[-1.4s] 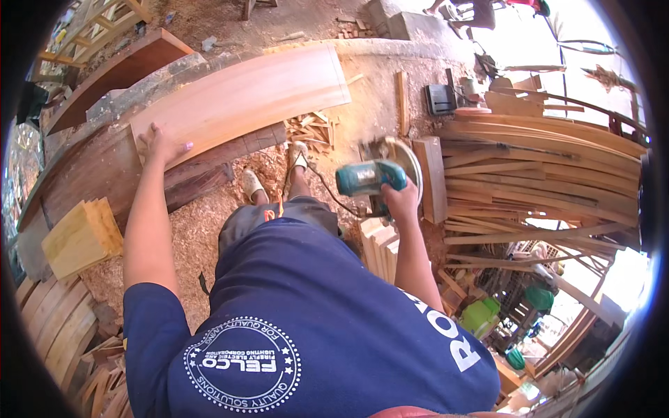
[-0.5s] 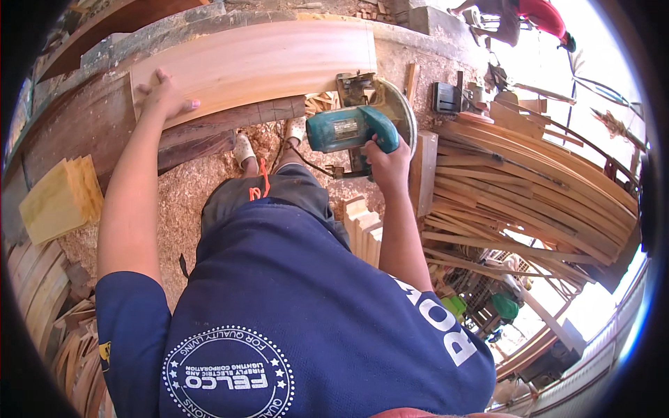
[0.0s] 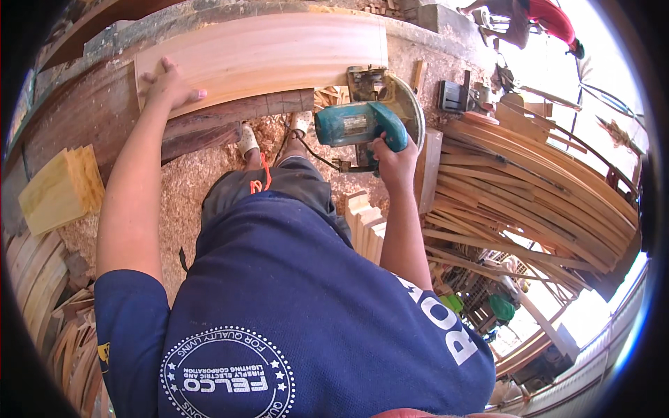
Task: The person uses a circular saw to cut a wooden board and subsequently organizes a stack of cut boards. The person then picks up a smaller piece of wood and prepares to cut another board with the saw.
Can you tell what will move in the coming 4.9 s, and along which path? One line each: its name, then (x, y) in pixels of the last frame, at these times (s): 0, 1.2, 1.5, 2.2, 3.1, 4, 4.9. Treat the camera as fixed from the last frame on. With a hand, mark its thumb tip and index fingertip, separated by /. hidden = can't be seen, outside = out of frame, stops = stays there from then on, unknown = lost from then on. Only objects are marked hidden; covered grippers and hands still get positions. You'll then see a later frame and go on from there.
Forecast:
teal circular saw: (370, 123) (368, 121) (367, 118) (366, 110) hidden (364, 89) (365, 79)
left hand: (199, 95)/(165, 59) (197, 97)/(163, 61) (199, 97)/(160, 61) (199, 101)/(165, 62) (200, 102)/(163, 63) (201, 103)/(164, 64) (197, 110)/(165, 69)

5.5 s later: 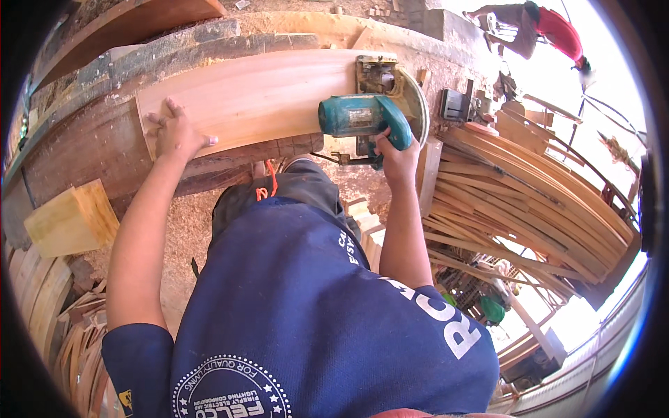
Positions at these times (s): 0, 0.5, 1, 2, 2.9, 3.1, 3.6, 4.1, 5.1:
teal circular saw: (374, 115) (376, 107) (376, 101) (378, 85) (384, 159) (387, 210) (367, 266) (378, 248) (418, 191)
wide pale wooden board: (264, 97) (263, 99) (262, 98) (262, 98) (273, 68) (285, 61) (272, 59) (208, 87) (233, 123)
left hand: (209, 140)/(167, 99) (211, 141)/(167, 98) (211, 141)/(168, 98) (213, 142)/(168, 98) (195, 113)/(174, 65) (180, 95)/(190, 29) (184, 87)/(191, 23) (219, 171)/(200, 165) (330, 153)/(330, 157)
right hand: (379, 136)/(383, 135) (380, 130)/(385, 128) (382, 123)/(386, 123) (384, 106)/(386, 99) (384, 176)/(389, 164) (387, 222)/(392, 211) (369, 266)/(371, 263) (381, 250)/(381, 249) (420, 191)/(421, 190)

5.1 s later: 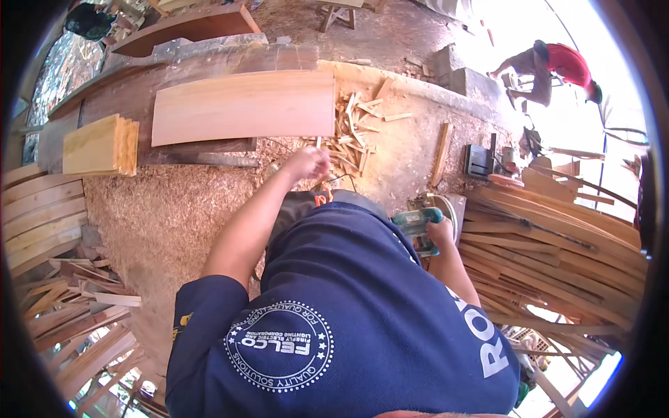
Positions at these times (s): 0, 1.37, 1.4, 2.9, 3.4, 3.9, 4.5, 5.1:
teal circular saw: (425, 222) (339, 162) (337, 162) (337, 162) (335, 159) stops
wide pale wooden board: (245, 104) (269, 103) (268, 103) (261, 103) stops
left hand: (322, 148)/(324, 157) (209, 122)/(189, 87) stops
right hand: (428, 221)/(430, 221) (341, 176)/(348, 172) (340, 176)/(346, 173) (336, 183)/(341, 182) (335, 182)/(339, 180) (333, 179)/(338, 179) (334, 172)/(338, 173) (332, 178)/(337, 176)

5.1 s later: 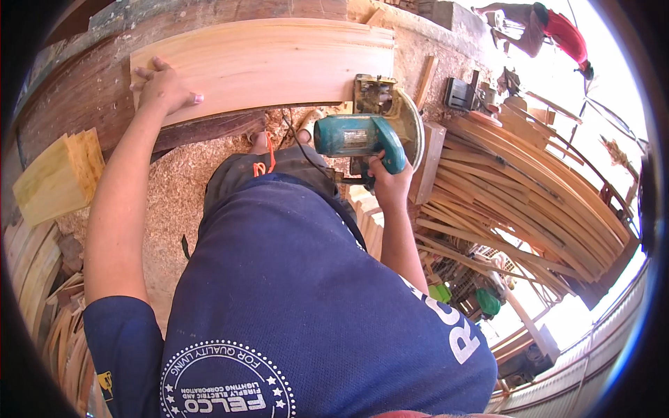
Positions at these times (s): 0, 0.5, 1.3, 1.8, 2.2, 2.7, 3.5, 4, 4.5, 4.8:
teal circular saw: (370, 134) (369, 132) (370, 125) (371, 117) (371, 110) (371, 102) (373, 93) (374, 83) (375, 75) (374, 73)
right hand: (373, 158)/(377, 157) (370, 158)/(375, 158) (371, 152)/(376, 151) (372, 143)/(377, 143) (373, 137)/(378, 136) (375, 128)/(380, 127) (375, 116)/(381, 117) (379, 108)/(384, 107) (381, 103)/(386, 101) (381, 100)/(386, 97)

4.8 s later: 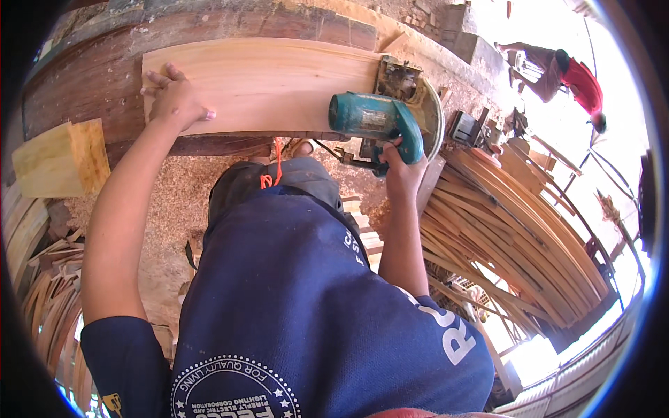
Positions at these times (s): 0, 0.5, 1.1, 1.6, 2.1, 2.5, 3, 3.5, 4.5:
teal circular saw: (387, 115) (389, 109) (391, 104) (391, 100) (391, 97) (392, 92) (392, 90) (403, 100) (430, 225)
right hand: (388, 144)/(394, 142) (390, 136)/(396, 135) (392, 130)/(397, 126) (393, 126)/(398, 121) (395, 123)/(400, 118) (396, 120)/(401, 112) (398, 115)/(403, 105) (393, 100)/(396, 91) (423, 212)/(423, 210)

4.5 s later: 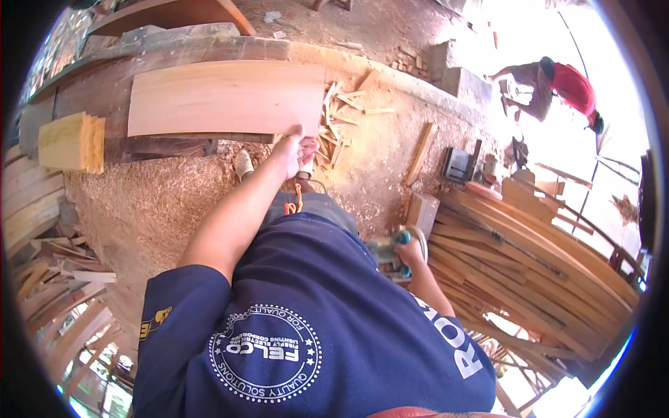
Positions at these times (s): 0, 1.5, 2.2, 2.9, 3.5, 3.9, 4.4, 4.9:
teal circular saw: (397, 254) (233, 65) (234, 69) (234, 62) stops
wide pale wooden board: (228, 97) (185, 132) (180, 127) (144, 152) (104, 154) (77, 140) (71, 138) (77, 158)
stack of yellowish cut boards: (72, 143) (72, 143) (72, 143) (72, 143) (72, 143) (72, 143) (72, 143) (71, 170)
left hand: (301, 126)/(312, 138) (207, 181)/(214, 179) (192, 181)/(192, 181) (173, 209)/(174, 208) (124, 196)/(130, 191) (95, 174)/(97, 168) (81, 165)/(94, 169) (87, 192)/(95, 183)
right hand: (398, 246)/(400, 245) (251, 105)/(254, 85) (242, 107)/(247, 103) (218, 191)/(225, 182) (142, 161)/(149, 152) (107, 120)/(111, 112) (88, 121)/(99, 109) (99, 175)/(109, 159)

